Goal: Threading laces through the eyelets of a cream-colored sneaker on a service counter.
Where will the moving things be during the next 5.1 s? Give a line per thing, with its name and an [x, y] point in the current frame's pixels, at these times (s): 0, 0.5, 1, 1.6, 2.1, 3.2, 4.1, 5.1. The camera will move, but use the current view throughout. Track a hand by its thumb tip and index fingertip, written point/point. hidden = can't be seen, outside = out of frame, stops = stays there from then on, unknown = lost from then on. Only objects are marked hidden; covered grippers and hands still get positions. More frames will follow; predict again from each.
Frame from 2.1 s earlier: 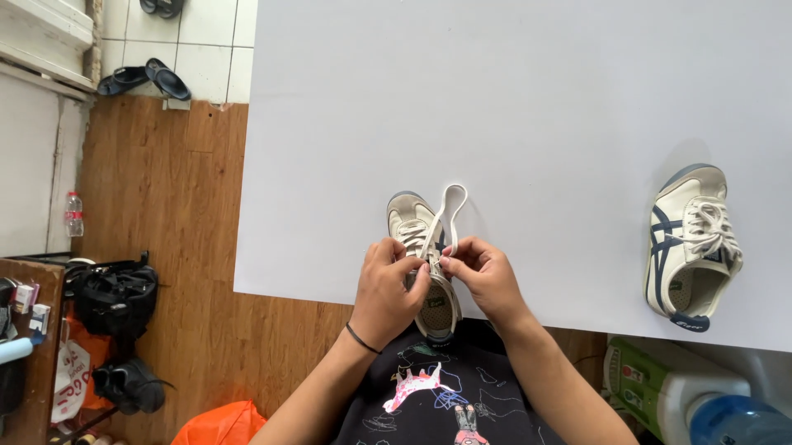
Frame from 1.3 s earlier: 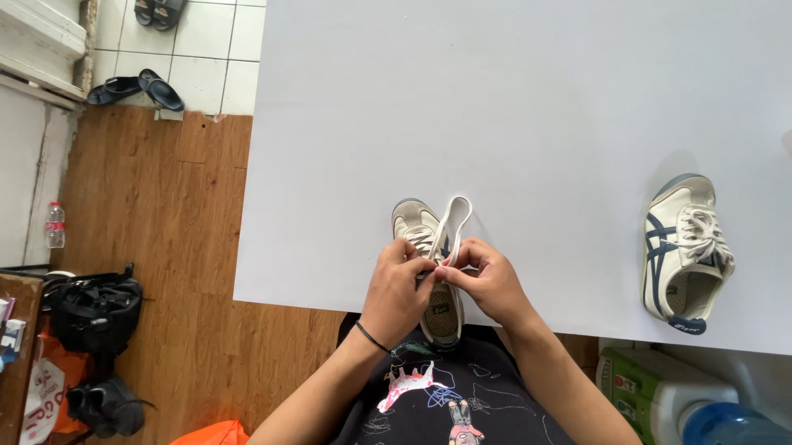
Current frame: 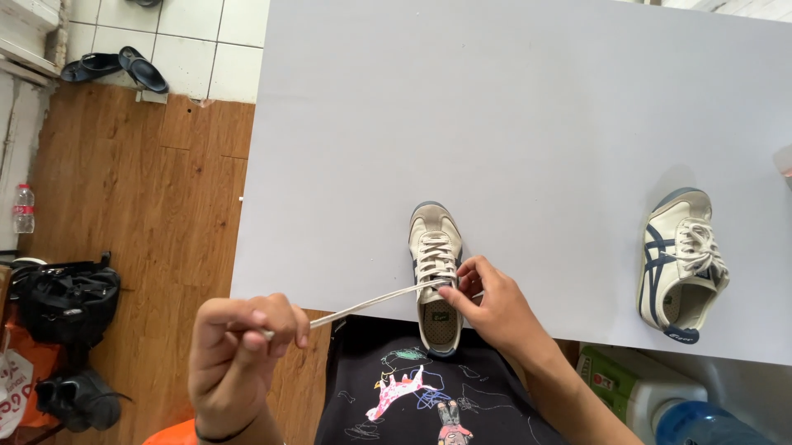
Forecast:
cream sneaker with navy stripes: [681, 263] [681, 263] [681, 263] [672, 265] [656, 287] [673, 269] stops
white shoelace: [377, 300] [421, 287] [471, 286] [464, 267] [464, 267] [436, 270] stops
left hand: [249, 337]/[260, 328] [283, 297]/[281, 258] [341, 264]/[356, 255] [435, 304]/[408, 273] [435, 299]/[409, 273] [428, 283]/[426, 286] [429, 281]/[416, 255] [418, 277]/[420, 263]
right hand: [441, 294]/[458, 284] [492, 299]/[482, 283] [561, 298]/[550, 288] [654, 317]/[661, 328] [669, 349]/[673, 339] [450, 282]/[459, 278] [467, 270]/[470, 281] [451, 271]/[456, 270]

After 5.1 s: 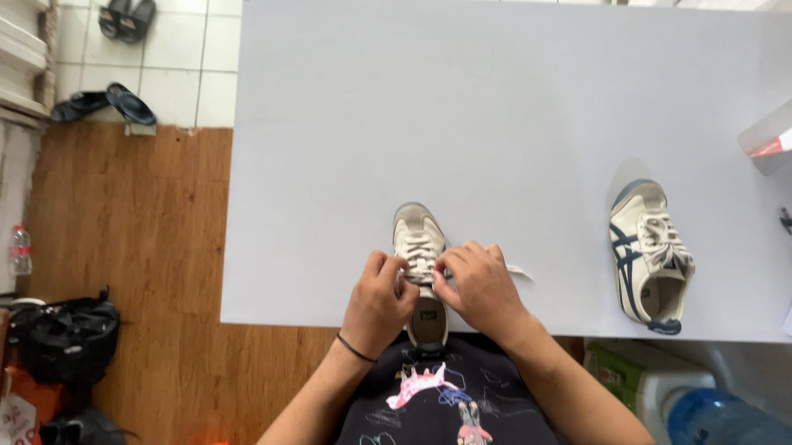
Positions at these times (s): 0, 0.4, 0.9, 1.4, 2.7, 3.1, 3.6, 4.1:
left hand: [404, 282]/[404, 268] [411, 268]/[398, 269] [404, 272]/[401, 275] [404, 275]/[400, 270] [397, 285]/[399, 269] [375, 281]/[385, 276] [388, 284]/[396, 282] [394, 284]/[402, 276]
right hand: [436, 274]/[441, 272] [433, 268]/[438, 266] [422, 285]/[431, 272] [430, 282]/[436, 276] [437, 289]/[446, 294] [446, 270]/[451, 269] [399, 290]/[411, 289] [403, 292]/[409, 291]

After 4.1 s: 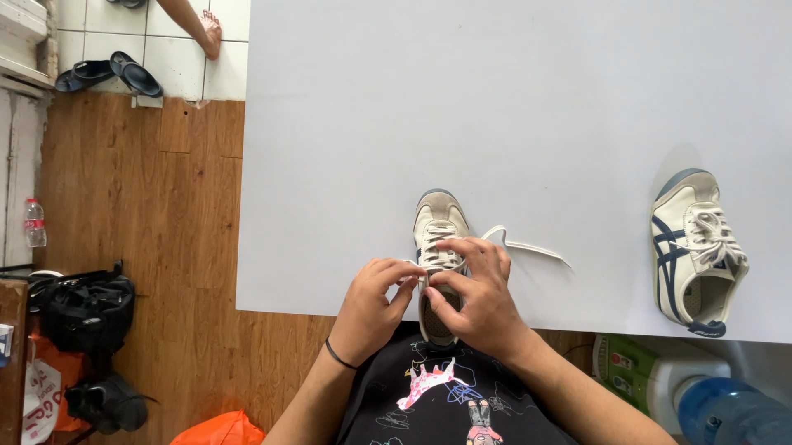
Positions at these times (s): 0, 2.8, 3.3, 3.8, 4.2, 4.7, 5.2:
white shoelace: [434, 265] [439, 266] [439, 264] [440, 270] [448, 280] [465, 315] [440, 266]
left hand: [417, 280]/[425, 272] [412, 261]/[409, 262] [402, 256]/[408, 249] [407, 261]/[405, 250] [405, 266]/[407, 258] [417, 281]/[423, 257] [419, 283]/[418, 268]

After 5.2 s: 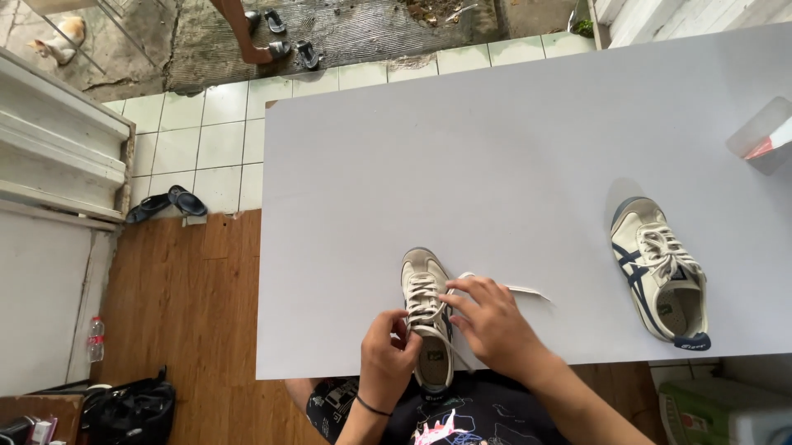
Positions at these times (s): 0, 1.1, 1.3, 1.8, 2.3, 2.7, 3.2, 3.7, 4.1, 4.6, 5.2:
white shoelace: [427, 311] [503, 333] [473, 345] [456, 293] [455, 291] [451, 294] [395, 347] [387, 358] [414, 337] [405, 349] [403, 340]
left hand: [412, 331]/[409, 317] [424, 336]/[436, 334] [431, 339]/[438, 332] [444, 326]/[443, 319] [445, 324]/[444, 319] [439, 329]/[435, 328] [330, 379]/[328, 381] [309, 414]/[315, 407] [330, 352]/[342, 349] [400, 320]/[411, 315] [429, 300]/[432, 296]
right hand: [453, 319]/[443, 303] [628, 359]/[610, 366] [548, 302]/[543, 309] [454, 316]/[458, 313] [452, 318]/[454, 315] [449, 319]/[456, 312] [440, 332]/[450, 314] [447, 353]/[455, 328] [472, 332]/[460, 326] [442, 321]/[431, 310] [435, 301]/[434, 299]

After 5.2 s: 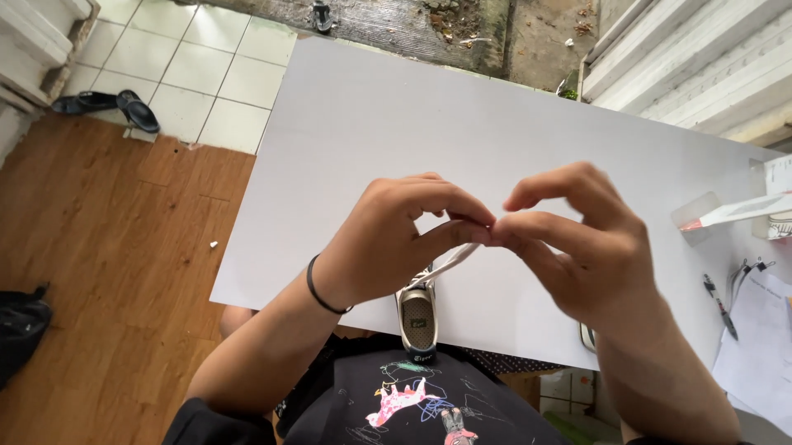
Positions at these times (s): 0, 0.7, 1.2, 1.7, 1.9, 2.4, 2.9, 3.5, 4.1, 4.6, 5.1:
cream sneaker with navy stripes: [417, 309] [417, 309] [417, 309] [387, 286] [386, 292] [387, 281] [382, 286] [375, 287] [254, 269] [166, 293] outside
white shoelace: [448, 263] [427, 225] [378, 300] [394, 305] [387, 296] [388, 286] [389, 276] [337, 301] stops
left hand: [487, 231]/[493, 227] [416, 174]/[416, 165] [324, 313]/[327, 309] [409, 337]/[412, 345] [376, 310]/[382, 314] [393, 302]/[393, 283] [395, 291]/[395, 279] [371, 311]/[366, 271] [220, 307]/[208, 269] [41, 387]/outside outside
right hand: [495, 232]/[494, 230] [426, 286]/[419, 287] [435, 298]/[411, 301] [402, 304]/[380, 286] [394, 302]/[392, 296] [402, 293]/[397, 285] [398, 280]/[413, 268] [382, 316]/[395, 270] [254, 309]/[291, 263] [186, 345]/[176, 287] [92, 365]/[102, 303]

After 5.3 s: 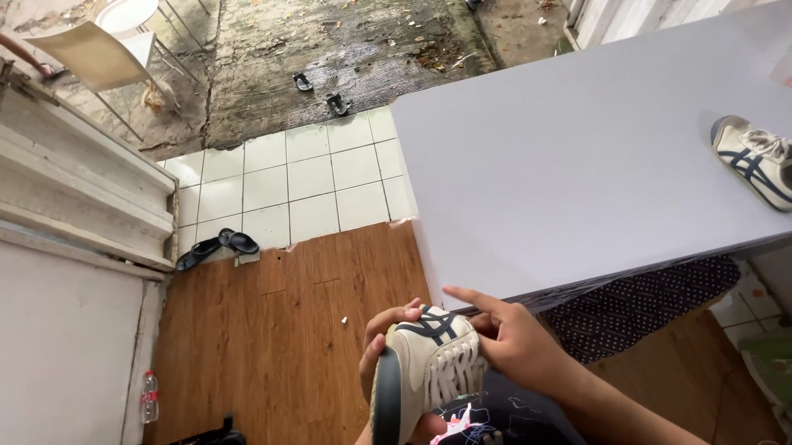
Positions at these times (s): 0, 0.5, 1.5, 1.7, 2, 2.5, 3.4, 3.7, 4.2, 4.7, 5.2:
cream sneaker with navy stripes: [427, 368] [410, 326] [619, 217] [662, 200] [725, 185] outside outside stops
grey counter drawer: hidden hidden hidden hidden hidden hidden hidden hidden hidden [558, 299] [532, 309]
left hand: [402, 401]/[357, 312] [402, 339]/[369, 268] [729, 154]/[720, 107] [790, 122]/[788, 85] outside [743, 190]/[722, 186] [563, 259]/[542, 234] [566, 257]/[544, 232] [566, 263]/[540, 234] stops
right hand: [463, 338]/[440, 290] [475, 307]/[478, 292] [739, 225]/[747, 210] [790, 213]/outside outside outside [598, 300]/[594, 313] [579, 282]/[573, 289] [570, 288]/[568, 294] [591, 303]/[595, 292] [587, 314]/[586, 300]

